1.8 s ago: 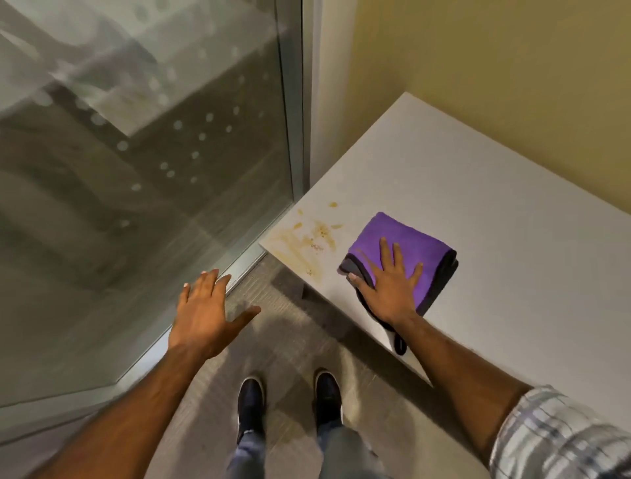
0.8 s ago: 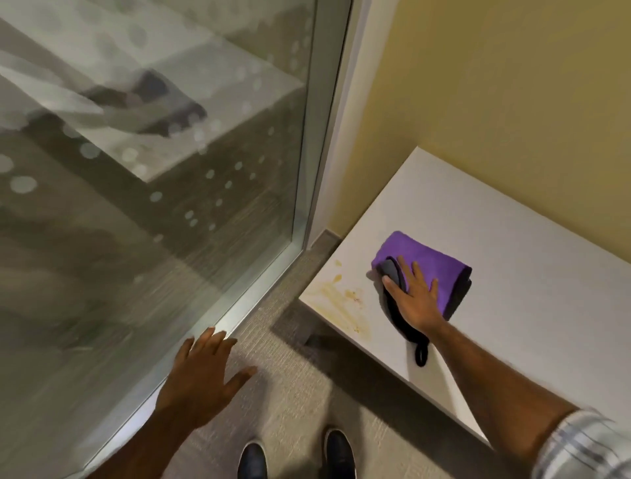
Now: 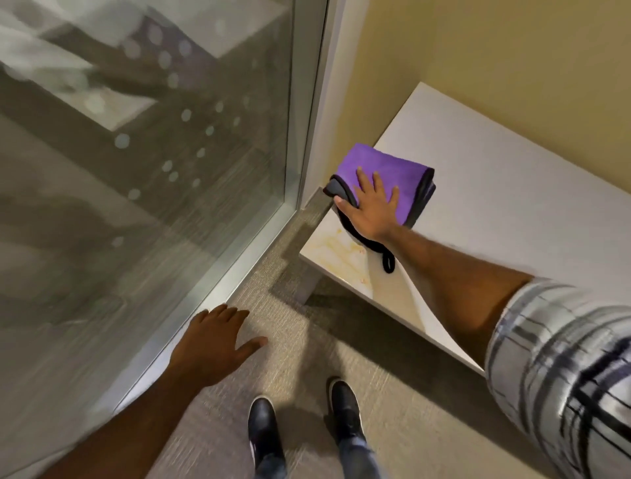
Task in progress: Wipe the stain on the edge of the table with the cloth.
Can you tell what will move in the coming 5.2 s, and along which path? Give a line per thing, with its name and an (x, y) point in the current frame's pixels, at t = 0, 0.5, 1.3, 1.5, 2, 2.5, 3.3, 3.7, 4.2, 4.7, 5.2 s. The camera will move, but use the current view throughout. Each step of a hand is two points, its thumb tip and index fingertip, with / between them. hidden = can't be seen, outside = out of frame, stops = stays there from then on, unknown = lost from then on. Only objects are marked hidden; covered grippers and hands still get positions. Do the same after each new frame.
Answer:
purple cloth with black trim: (381, 190) (378, 215) (341, 220) (345, 275) (384, 281) (366, 273) (376, 280) (437, 299) (371, 190) (336, 227) (379, 284)
left hand: (265, 338)/(249, 307) (255, 334)/(240, 300) (236, 336)/(219, 315) (241, 334)/(224, 315) (245, 336)/(227, 317) (255, 346)/(235, 322) (259, 348)/(237, 325) (261, 335)/(241, 312) (250, 337)/(230, 311) (260, 332)/(239, 308) (266, 338)/(245, 315)
right hand: (337, 200)/(352, 180) (341, 227)/(348, 198) (306, 260)/(303, 235) (336, 326)/(323, 303) (360, 320)/(359, 295) (329, 298)/(341, 244) (370, 307)/(357, 283) (401, 284)/(408, 264) (340, 186)/(346, 176) (292, 240)/(305, 235) (363, 322)/(347, 312)

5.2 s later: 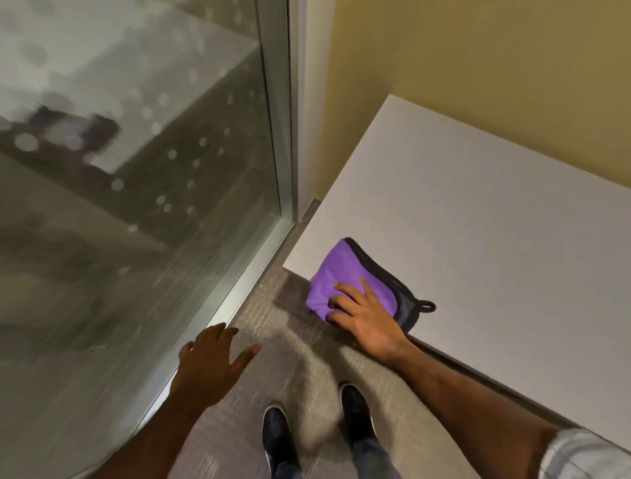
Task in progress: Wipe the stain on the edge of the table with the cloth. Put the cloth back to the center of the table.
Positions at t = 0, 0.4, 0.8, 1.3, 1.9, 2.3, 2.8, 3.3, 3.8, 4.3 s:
purple cloth with black trim: (358, 287) (425, 306) (379, 279) (337, 253) (374, 209) (392, 221) (395, 235) (397, 235) (407, 232) (470, 229)
left hand: (255, 346)/(238, 326) (263, 343)/(244, 324) (265, 337)/(245, 319) (262, 331)/(242, 307) (276, 314)/(253, 275) (291, 305)/(267, 273) (348, 259)/(334, 235) (379, 224)/(362, 210) (400, 204)/(391, 200) (437, 187)/(438, 180)
right hand: (346, 324)/(330, 316) (383, 334)/(402, 291) (341, 312)/(351, 266) (297, 281)/(303, 239) (343, 210)/(360, 188) (384, 229)/(397, 213) (417, 240)/(436, 232) (420, 231)/(436, 242) (431, 238)/(446, 243) (529, 243)/(536, 231)

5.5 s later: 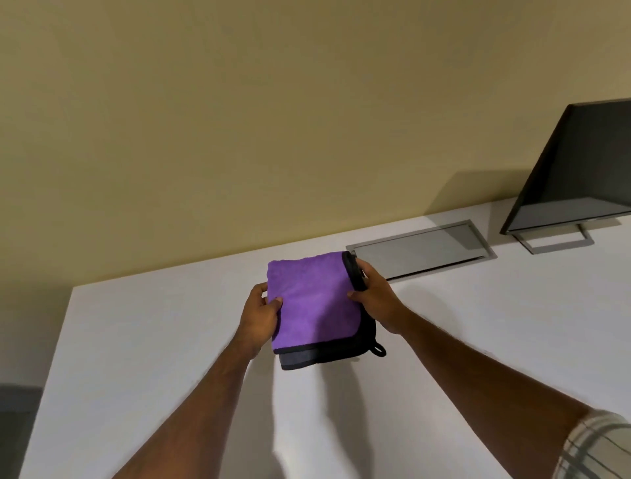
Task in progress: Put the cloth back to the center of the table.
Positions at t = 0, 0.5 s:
purple cloth with black trim: (318, 308) (316, 278)
left hand: (278, 295)/(276, 287) (290, 275)/(280, 268)
right hand: (355, 298)/(348, 264) (343, 274)/(343, 248)

